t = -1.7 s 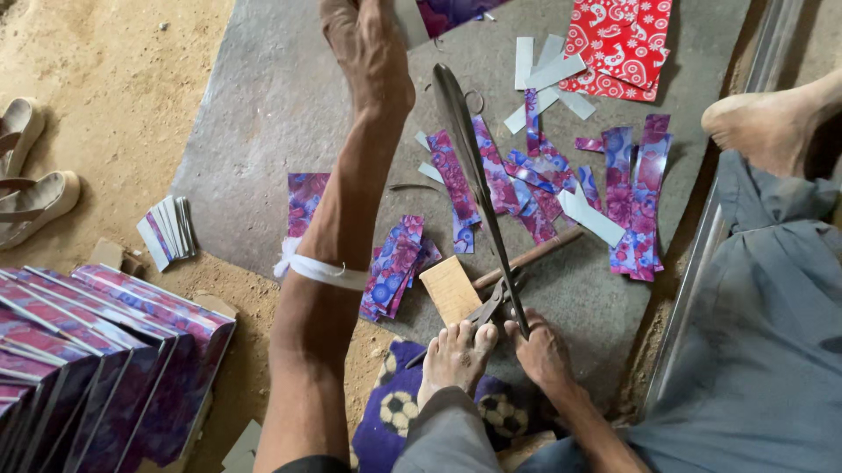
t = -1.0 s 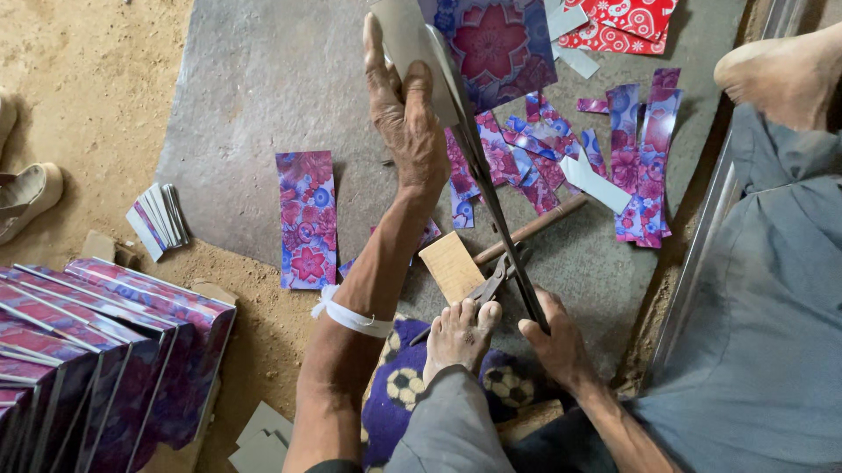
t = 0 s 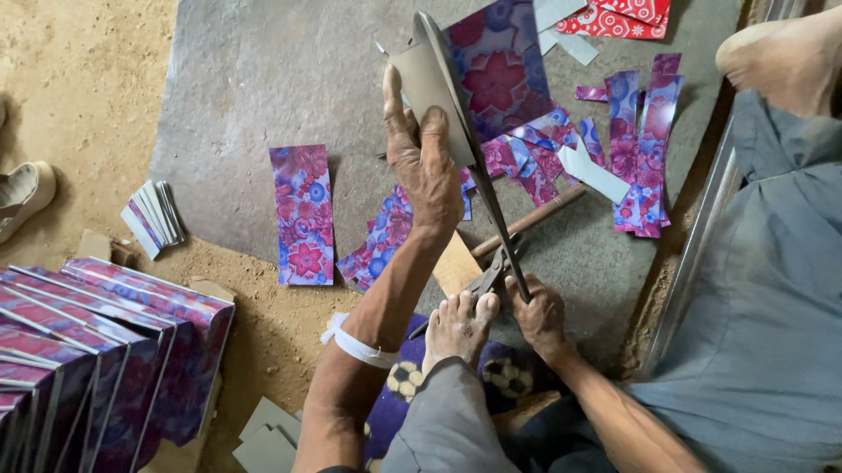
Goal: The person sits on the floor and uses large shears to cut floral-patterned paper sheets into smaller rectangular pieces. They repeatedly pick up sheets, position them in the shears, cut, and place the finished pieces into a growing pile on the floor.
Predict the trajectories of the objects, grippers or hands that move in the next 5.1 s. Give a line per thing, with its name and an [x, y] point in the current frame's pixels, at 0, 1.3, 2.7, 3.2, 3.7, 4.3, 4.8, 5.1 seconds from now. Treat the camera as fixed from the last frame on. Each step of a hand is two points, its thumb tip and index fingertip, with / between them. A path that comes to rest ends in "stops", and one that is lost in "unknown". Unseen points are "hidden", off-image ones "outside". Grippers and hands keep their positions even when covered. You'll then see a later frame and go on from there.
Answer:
grey rectangular template: [432, 102] [417, 233] outside [402, 41] [404, 45] [433, 103] [383, 223] [353, 243]
purple floral sheet with large pink flower: [493, 76] [561, 73] outside [455, 28] [457, 32] [474, 83] [459, 114] [459, 114]
left hand: [434, 111]/[389, 66] [439, 251]/[431, 235] outside [409, 56]/[355, 7] [408, 60]/[357, 16] [433, 118]/[387, 75] [407, 234]/[375, 212] [373, 254]/[337, 236]
right hand: [509, 281]/[520, 289] [589, 94]/[591, 90] [518, 287]/[521, 275] [521, 317]/[530, 279] [507, 281]/[517, 288] [511, 282]/[519, 286] [542, 252]/[550, 227] [465, 165]/[505, 117]

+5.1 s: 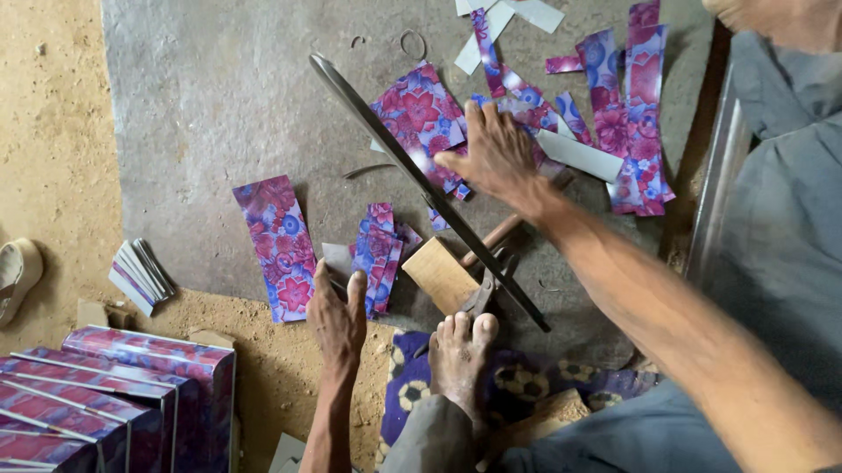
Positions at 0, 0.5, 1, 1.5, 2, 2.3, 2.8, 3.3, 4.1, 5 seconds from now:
large metal shears: [432, 194] [432, 194] [432, 194] [432, 194] [454, 169] [447, 172] [444, 185] [452, 170] [445, 176] [427, 181]
grey rectangular template: [338, 265] [365, 278] [478, 238] [500, 239] [264, 5] [306, 27] [350, 83] [352, 83] [379, 152] [352, 279]
purple floral sheet with large pink flower: [418, 113] [443, 101] [523, 208] [525, 241] outside [324, 8] [374, 55] [377, 57] hidden hidden
purple floral sheet with blue circle: [435, 160] [435, 160] [435, 160] [435, 160] [435, 160] [435, 160] [435, 160] [435, 160] [435, 160] [435, 126]
left hand: [360, 274]/[322, 260] [359, 286]/[364, 282] [462, 261]/[461, 233] [485, 253]/[461, 189] [184, 1]/outside [257, 20]/outside [332, 94]/[277, 23] [329, 86]/[270, 14] [363, 180]/[346, 130] [366, 290]/[335, 272]
right hand: [439, 161]/[473, 101] [448, 96]/[460, 71] [567, 202]/[567, 171] [545, 239]/[546, 205] [510, 280]/[522, 259] [526, 298]/[526, 261] [522, 306]/[517, 267] [510, 275]/[509, 272] [504, 282]/[513, 278] [436, 133]/[453, 103]

